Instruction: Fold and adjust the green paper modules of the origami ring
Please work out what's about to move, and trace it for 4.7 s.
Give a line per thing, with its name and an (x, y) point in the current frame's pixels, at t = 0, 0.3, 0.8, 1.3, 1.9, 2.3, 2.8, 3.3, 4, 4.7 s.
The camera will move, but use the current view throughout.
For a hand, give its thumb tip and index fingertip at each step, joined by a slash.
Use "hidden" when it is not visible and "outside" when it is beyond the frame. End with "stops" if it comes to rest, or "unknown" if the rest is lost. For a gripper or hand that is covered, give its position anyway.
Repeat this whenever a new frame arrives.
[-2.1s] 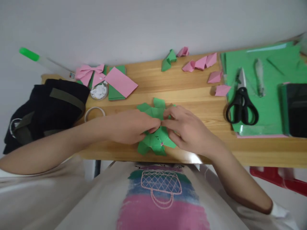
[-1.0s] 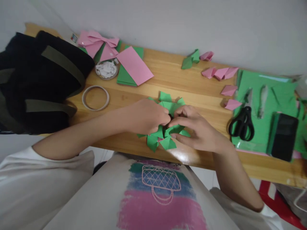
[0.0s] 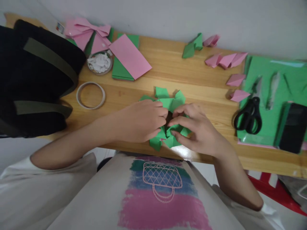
white tape roll: (91, 96) (91, 96) (94, 104) outside (185, 190) (186, 185) (159, 172) (151, 188) (156, 174) (139, 187)
left hand: (159, 130)/(159, 133) (118, 102)/(122, 102) (96, 115)/(100, 115) unknown
right hand: (172, 131)/(168, 128) (177, 130)/(169, 126) (166, 139)/(155, 135) (174, 189)/(159, 173) (201, 169)/(184, 156) (197, 169)/(183, 161) (159, 183)/(162, 163) (168, 177)/(166, 183) (159, 176)/(155, 171) (160, 186)/(152, 180)

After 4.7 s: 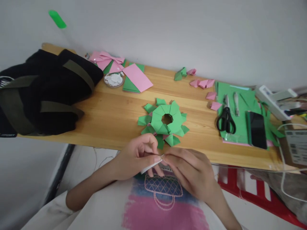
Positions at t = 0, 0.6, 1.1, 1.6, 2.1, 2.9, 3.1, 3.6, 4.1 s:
white tape roll: (153, 164) (159, 161) (152, 136) (143, 143) (97, 105) (103, 108) stops
small piece of double-sided tape: hidden hidden hidden hidden (133, 142) (140, 144) (146, 143) (157, 140) (171, 127)
left hand: (167, 158)/(155, 153) (164, 165)/(149, 165) (150, 146)/(156, 151) (143, 150)/(130, 146) (106, 113)/(106, 107) (139, 134)/(144, 133) (145, 145)/(151, 141) (159, 141)/(162, 142) (167, 130)/(170, 131)
right hand: (170, 160)/(162, 160) (175, 180)/(158, 179) (168, 139)/(161, 151) (151, 151)/(144, 152) (135, 142)/(131, 147) (146, 153)/(140, 151) (155, 152)/(146, 146) (170, 156)/(156, 142) (179, 138)/(171, 122)

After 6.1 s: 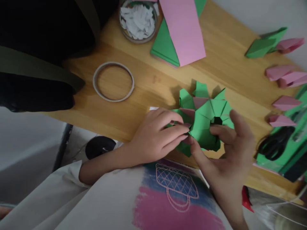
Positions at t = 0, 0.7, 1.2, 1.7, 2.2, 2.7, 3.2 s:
green and pink origami ring: (204, 120) (213, 118) (205, 121) (210, 119) (209, 120) (213, 116) (215, 115)
left hand: (185, 133)/(187, 130) (222, 135)/(202, 142) (197, 130)/(201, 126) (197, 134)/(198, 134) (197, 132)/(199, 133) (199, 121)/(204, 120) (210, 130)/(217, 129)
right hand: (188, 140)/(233, 108) (200, 146)/(279, 114) (192, 144)/(243, 112) (203, 138)/(237, 111) (238, 141)/(278, 122) (256, 151)/(267, 147) (246, 151)/(269, 143)

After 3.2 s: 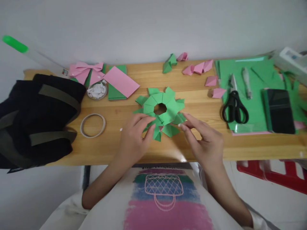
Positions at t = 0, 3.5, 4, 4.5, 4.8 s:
green and pink origami ring: (160, 113) (193, 222) outside (179, 153) (186, 158)
left hand: (152, 124)/(155, 121) outside/(192, 198) outside/(193, 206) (185, 168)/(181, 155) (191, 182)/(174, 181)

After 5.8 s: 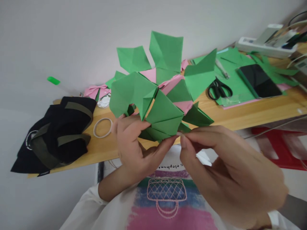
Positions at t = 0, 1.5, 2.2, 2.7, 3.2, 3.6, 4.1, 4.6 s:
green and pink origami ring: (160, 93) (184, 105) (189, 104) (191, 109) (195, 113) (193, 113) (192, 109) (186, 107)
small piece of double-sided tape: (180, 134) hidden (193, 135) (185, 140) (183, 145) (182, 145) (194, 142) (194, 139)
left hand: (177, 134)/(157, 123) (186, 136)/(165, 116) (186, 136)/(165, 121) (189, 138)/(167, 113) (183, 137)/(174, 107) (182, 136)/(171, 104) (186, 140)/(182, 110) (185, 143)/(181, 111)

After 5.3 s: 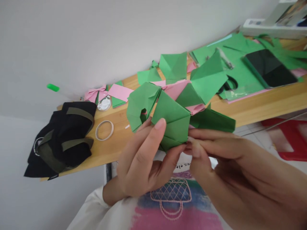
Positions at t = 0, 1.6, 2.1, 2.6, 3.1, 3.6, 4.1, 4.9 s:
green and pink origami ring: (177, 103) (170, 107) (160, 111) (156, 109) (153, 106) stops
small piece of double-sided tape: (190, 139) (171, 132) (174, 127) (166, 121) (165, 125) hidden hidden hidden
right hand: (199, 145)/(187, 150) (180, 136)/(171, 136) (177, 123)/(177, 137) (168, 122)/(166, 123) (163, 127)/(167, 125) (169, 115)/(161, 121) (165, 126)/(168, 125) (170, 142)/(167, 141)

